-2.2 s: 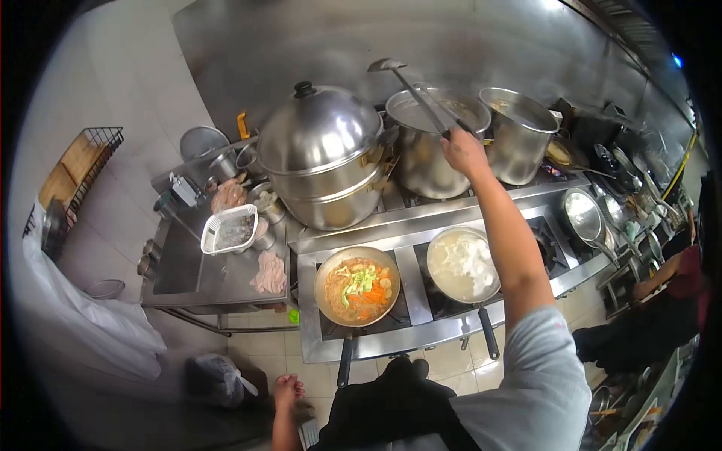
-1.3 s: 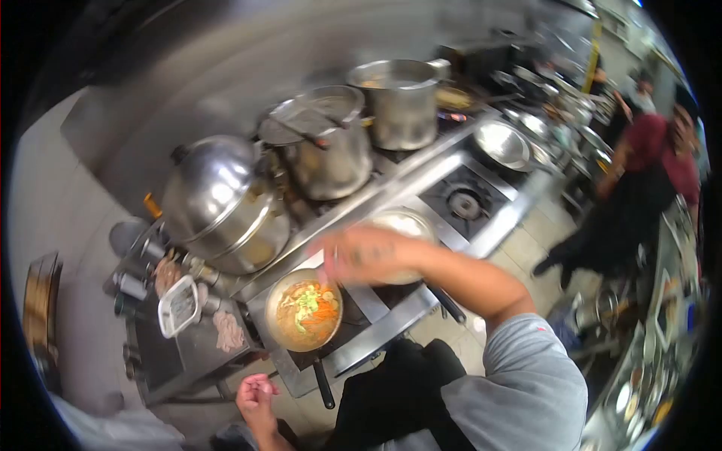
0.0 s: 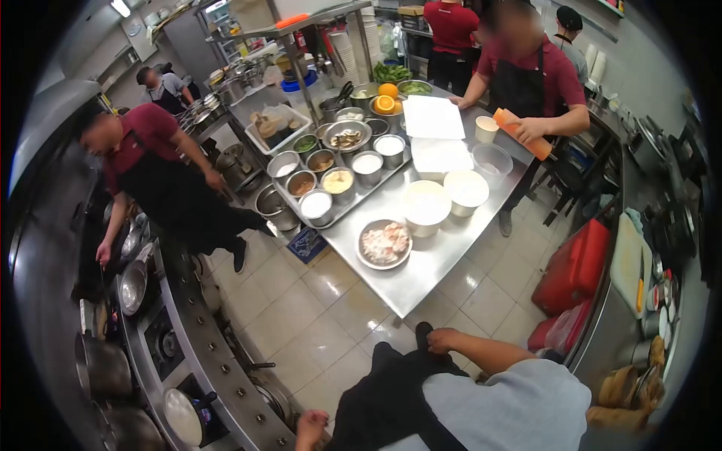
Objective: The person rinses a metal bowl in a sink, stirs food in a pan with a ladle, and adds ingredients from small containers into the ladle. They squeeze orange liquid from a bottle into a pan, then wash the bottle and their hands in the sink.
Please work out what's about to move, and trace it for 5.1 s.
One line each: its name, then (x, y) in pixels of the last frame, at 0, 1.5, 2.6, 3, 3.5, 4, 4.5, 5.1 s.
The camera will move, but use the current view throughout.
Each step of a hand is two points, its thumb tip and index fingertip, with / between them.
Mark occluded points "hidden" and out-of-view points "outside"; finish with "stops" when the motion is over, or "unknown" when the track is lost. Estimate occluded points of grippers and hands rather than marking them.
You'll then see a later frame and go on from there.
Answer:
orange squeeze bottle: (523, 134) (474, 220) (318, 374) (257, 412) (247, 386) (262, 389) (245, 381) (198, 397)
steel frying pan with black handle: hidden hidden hidden (257, 366) (257, 366) (253, 370) (242, 334) (215, 325)
left hand: (323, 411)/(323, 414) (419, 286)/(415, 282) (314, 417)/(279, 391) (269, 408)/(252, 402) (270, 392)/(263, 395) (276, 390)/(280, 394) (259, 381)/(253, 380) (196, 392)/(188, 393)
right hand: (430, 348)/(433, 343) (462, 235)/(466, 222) (324, 418)/(303, 389) (266, 364)/(264, 349) (266, 355)/(267, 347) (255, 366)/(256, 362) (270, 337)/(271, 334) (253, 324)/(255, 313)

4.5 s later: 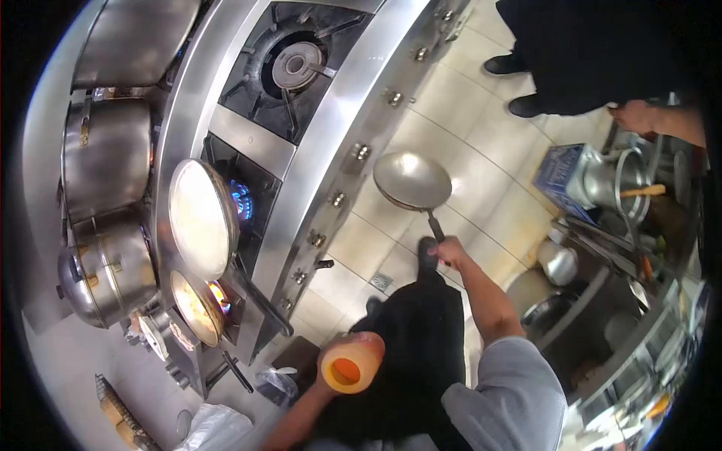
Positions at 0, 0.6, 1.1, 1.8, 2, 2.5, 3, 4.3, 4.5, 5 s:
orange squeeze bottle: (351, 364) (268, 439) (151, 332) (180, 101) (192, 99) (206, 97) (204, 99) (193, 106) (194, 106) (192, 98)
steel frying pan with black handle: (413, 182) (429, 339) (220, 80) (240, 23) (243, 26) (246, 30) (245, 32) (241, 38) (240, 32) (244, 33)
left hand: (364, 367)/(358, 341) outside/(263, 428) (147, 341)/(132, 286) (192, 92)/(181, 86) (196, 87)/(193, 81) (210, 90)/(208, 82) (205, 88)/(207, 84) (201, 97)/(185, 103) (207, 87)/(195, 87) (194, 84)/(194, 79)
right hand: (433, 247)/(438, 252) (460, 402)/(479, 409) (404, 207)/(424, 196) (383, 66)/(387, 59) (384, 71)/(385, 63) (388, 75)/(389, 66) (380, 80)/(385, 66) (363, 86)/(379, 77) (363, 80)/(378, 71) (368, 82)/(380, 74)

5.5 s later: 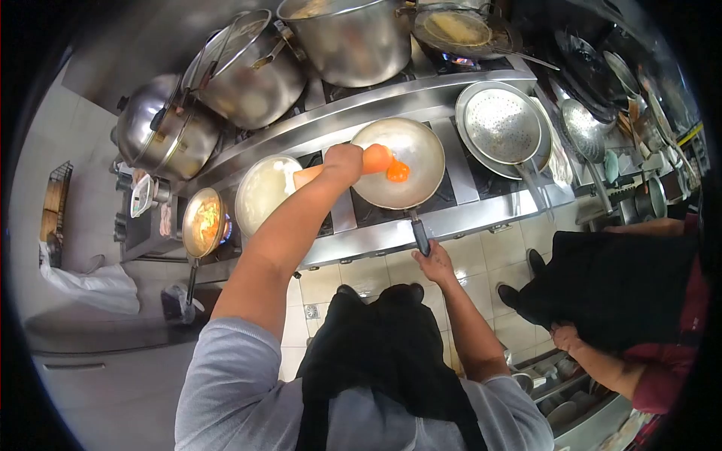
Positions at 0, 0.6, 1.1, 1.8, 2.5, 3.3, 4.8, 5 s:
orange squeeze bottle: (343, 168) (355, 155) (265, 190) (310, 391) outside outside stops
left hand: (352, 165)/(353, 159) (360, 167)/(345, 155) (283, 191)/(262, 179) (296, 408)/(320, 379) outside outside outside outside
right hand: (415, 251)/(424, 247) (414, 252)/(422, 248) (406, 256)/(415, 247) (288, 398)/(327, 395) outside outside outside outside

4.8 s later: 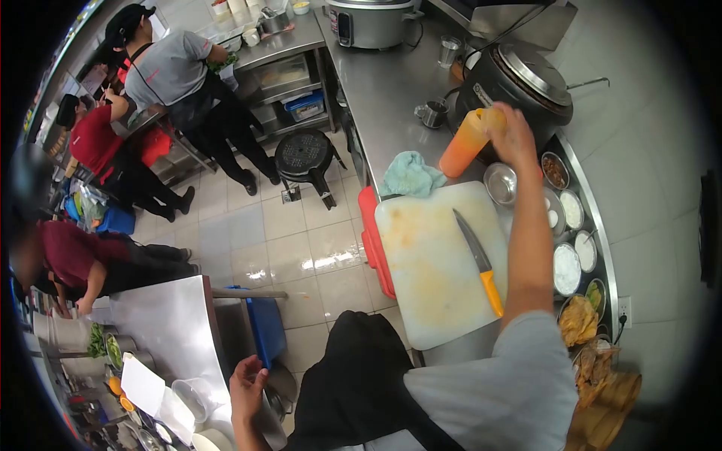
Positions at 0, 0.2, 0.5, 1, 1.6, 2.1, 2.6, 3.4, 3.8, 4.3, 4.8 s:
orange squeeze bottle: (469, 142) (467, 141) (463, 142) (455, 150) hidden hidden outside hidden hidden hidden hidden
left hand: (265, 369)/(255, 356) (264, 374)/(254, 363) (261, 385)/(250, 375) (248, 395)/(237, 387) (255, 417)/(244, 410) (289, 450)/(282, 447) outside unknown
right hand: (488, 130)/(497, 105) (484, 125)/(484, 102) (482, 123)/(482, 102) (473, 135)/(481, 124) (404, 196)/(414, 174) (296, 246)/(295, 213) outside outside unknown

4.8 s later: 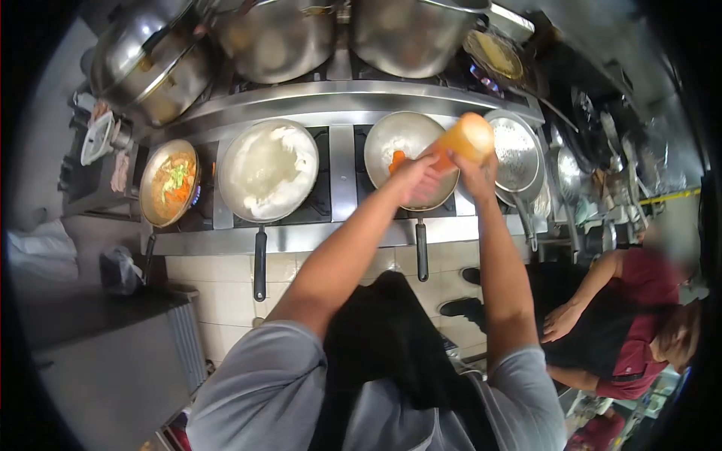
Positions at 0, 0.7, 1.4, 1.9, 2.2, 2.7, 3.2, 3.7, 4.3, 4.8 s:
orange squeeze bottle: (456, 148) (445, 127) (454, 108) (460, 109) (456, 113) (457, 101) (453, 108) (454, 106) (461, 96) (458, 102)
left hand: (438, 153)/(439, 168) (448, 144)/(442, 126) (458, 127)/(443, 104) (469, 138)/(458, 104) (463, 135)/(451, 109) (462, 121)/(447, 102) (462, 141)/(454, 106) (462, 130)/(451, 108) (463, 123)/(447, 88) (463, 124)/(457, 99)
right hand: (450, 152)/(463, 131) (435, 150)/(448, 125) (437, 130)/(464, 108) (442, 135)/(460, 109) (447, 133)/(457, 111) (436, 122)/(466, 100) (433, 137)/(451, 105) (446, 124)/(451, 102) (441, 127)/(456, 99) (449, 124)/(458, 101)

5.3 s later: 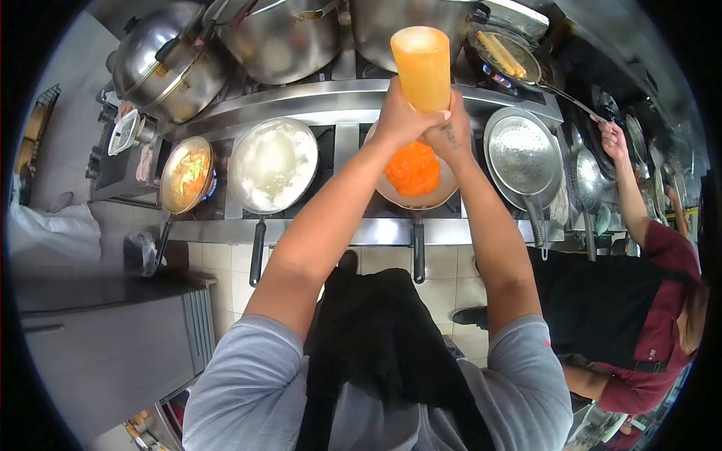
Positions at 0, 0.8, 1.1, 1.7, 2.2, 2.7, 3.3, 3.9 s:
orange squeeze bottle: (423, 77) (429, 74) (466, 79) (483, 87) (464, 95) (464, 113) (441, 130) (442, 134)
left hand: (442, 107)/(415, 77) (444, 112)/(420, 74) (435, 141)/(401, 83) (312, 332)/(301, 328) (307, 359)/(308, 361) (303, 358)/(304, 359) (256, 342)/(259, 341) (231, 315)/(232, 315)
right hand: (418, 112)/(442, 87) (417, 105)/(447, 70) (423, 104)/(448, 79) (437, 103)/(456, 86) (425, 120)/(445, 96) (423, 126)/(448, 107) (419, 129)/(446, 116) (429, 134)/(459, 130)

